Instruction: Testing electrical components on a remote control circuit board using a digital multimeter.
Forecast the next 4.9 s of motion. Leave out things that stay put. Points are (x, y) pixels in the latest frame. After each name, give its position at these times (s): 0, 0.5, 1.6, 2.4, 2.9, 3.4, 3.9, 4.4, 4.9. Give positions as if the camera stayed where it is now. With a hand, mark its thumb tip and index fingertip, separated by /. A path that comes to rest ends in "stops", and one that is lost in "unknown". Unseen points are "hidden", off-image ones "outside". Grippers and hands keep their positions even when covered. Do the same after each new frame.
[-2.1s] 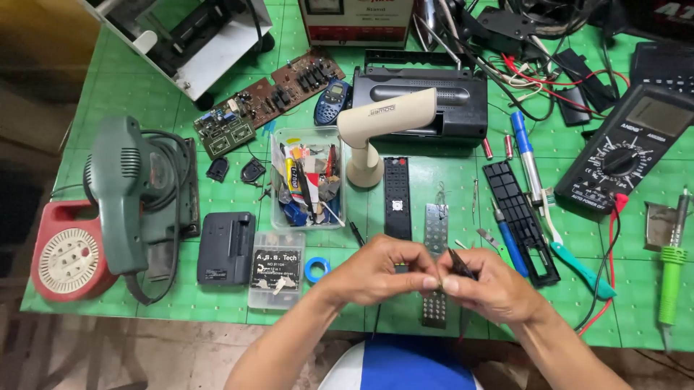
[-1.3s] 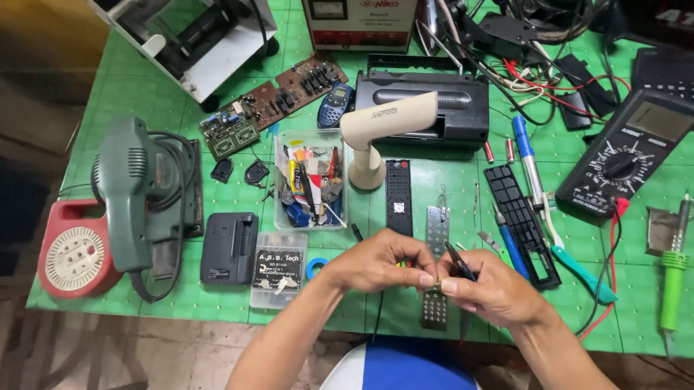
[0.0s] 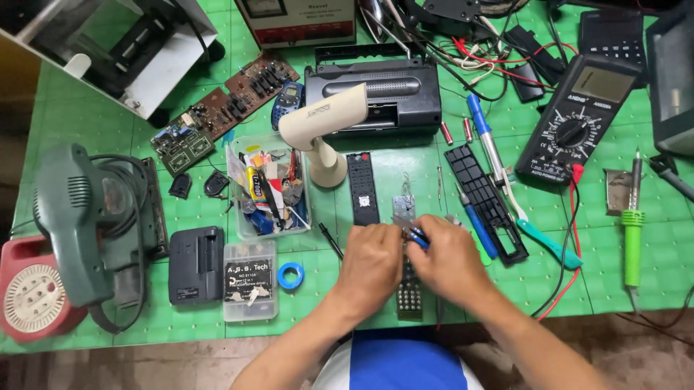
blue-handled thread snips: (414, 234) (431, 242) (418, 239) (430, 238) (409, 230) (427, 248) (427, 248) (407, 236) (426, 226)
small piece of thin wire: hidden (415, 261) hidden hidden hidden (407, 257) (407, 258) (407, 247) (406, 237)
left hand: (402, 242)/(397, 245) (410, 264)/(407, 263) (399, 242)/(396, 241) (405, 241)/(399, 240) (402, 248)/(395, 248) (402, 254)/(401, 258) (402, 258)/(403, 258) (394, 245)/(390, 251) (403, 236)/(404, 238)
right hand: (411, 242)/(413, 233) (413, 260)/(422, 265) (421, 247)/(418, 231) (416, 242)/(416, 237) (414, 244)/(416, 228) (408, 254)/(416, 264) (409, 260)/(418, 267) (410, 248)/(417, 242) (412, 235)/(412, 244)

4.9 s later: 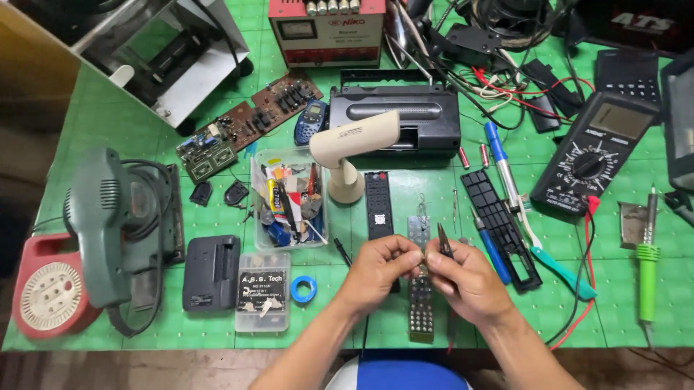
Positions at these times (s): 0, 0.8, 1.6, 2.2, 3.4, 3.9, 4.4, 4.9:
blue-handled thread snips: (446, 247) (467, 238) (456, 263) (459, 254) (445, 190) (445, 199) stops
small piece of thin wire: (424, 257) (442, 249) (419, 263) (412, 258) (383, 254) (384, 245) (384, 264) (384, 282)
left hand: (421, 255)/(421, 258) (299, 183)/(300, 190) (412, 271)/(413, 265) (405, 255)/(407, 256) (377, 253)/(381, 254) (377, 253)/(382, 251) (343, 276)/(364, 263) (345, 279)/(356, 273)
right hand: (430, 255)/(429, 264) (456, 239)/(446, 247) (432, 254)/(429, 251) (441, 251)/(438, 237) (434, 211)/(430, 201) (399, 251)/(385, 247) (403, 277)/(397, 265) (405, 293)/(402, 289)

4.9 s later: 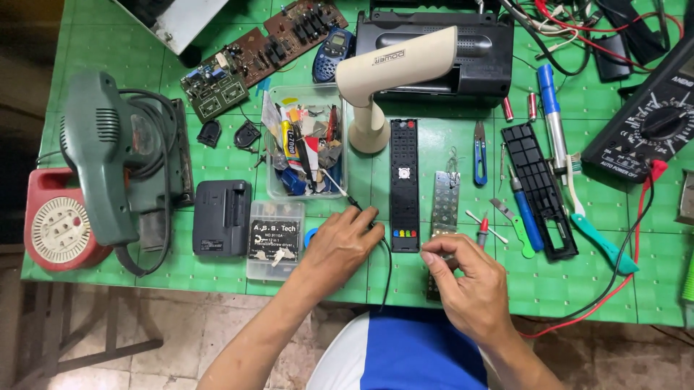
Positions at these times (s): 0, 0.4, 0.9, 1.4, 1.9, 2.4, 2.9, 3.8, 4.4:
black multimeter probe: (359, 209) (370, 219) (364, 230) (361, 227) (357, 226) (353, 226) (348, 225) stops
small piece of thin wire: (406, 240) (405, 255) (385, 248) (382, 247) (382, 250) (381, 251) hidden hidden hidden
left hand: (361, 234)/(373, 229) (375, 241)/(388, 230) stops
right hand: (428, 254)/(424, 250) (419, 254)/(413, 250) (398, 250)/(393, 244) (395, 251)/(390, 248) (392, 254)/(390, 251) stops

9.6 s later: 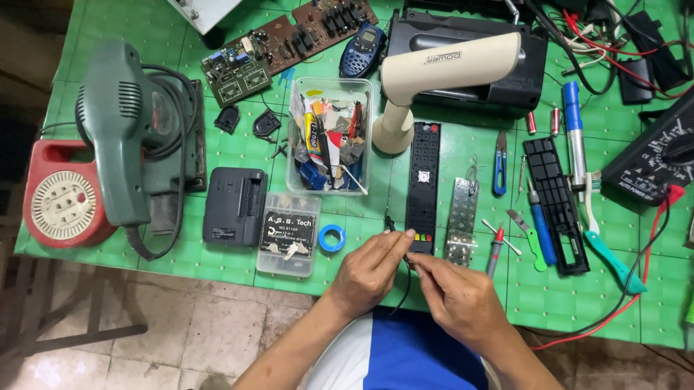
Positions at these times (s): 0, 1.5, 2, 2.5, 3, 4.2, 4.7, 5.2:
black multimeter probe: (391, 225) (386, 244) (385, 247) (389, 253) (512, 298) (556, 274) (583, 296) (544, 297)
red and grey multimeter probe: (494, 253) (494, 253) (494, 253) (494, 253) (494, 253) (494, 253) (496, 268) (463, 318)
left hand: (395, 251)/(412, 232) (391, 243)/(401, 255) (392, 250)/(403, 259) (394, 252)/(404, 261) (507, 314)/(507, 271) (526, 272)/(540, 238) (534, 268)/(533, 242) (505, 327)/(499, 312)
right hand: (418, 271)/(411, 255) (420, 272)/(419, 264) (418, 275)/(418, 272) (418, 276)/(416, 274) (500, 323)/(505, 298) (571, 289)/(563, 277) (590, 307)/(584, 297) (551, 319)/(543, 309)

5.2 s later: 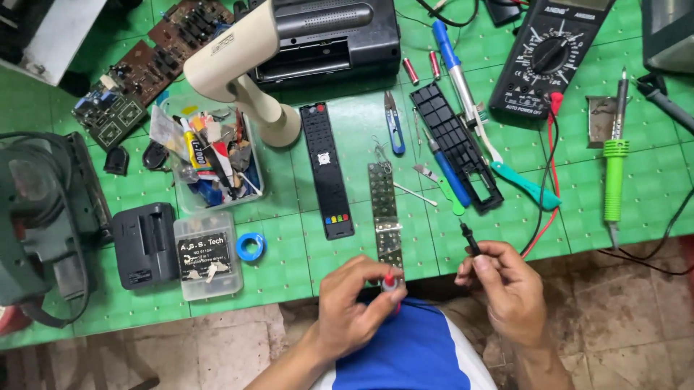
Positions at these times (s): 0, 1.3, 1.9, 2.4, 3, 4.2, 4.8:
black multimeter probe: (472, 241) (649, 208) (439, 210) (423, 212) (417, 213) stops
red and grey multimeter probe: (390, 286) (367, 330) (315, 228) (338, 247) (336, 247) (344, 244) (344, 244)
left hand: (403, 287)/(398, 274) (385, 321)/(373, 286) (347, 211)/(344, 207) (365, 218)/(360, 210) (365, 218)/(361, 211) (373, 213)/(371, 205) (374, 213)/(371, 207)
right hand: (481, 260)/(475, 253) (667, 245)/(637, 239) (439, 213)/(436, 205) (421, 210)/(420, 207) (414, 212)/(417, 209) stops

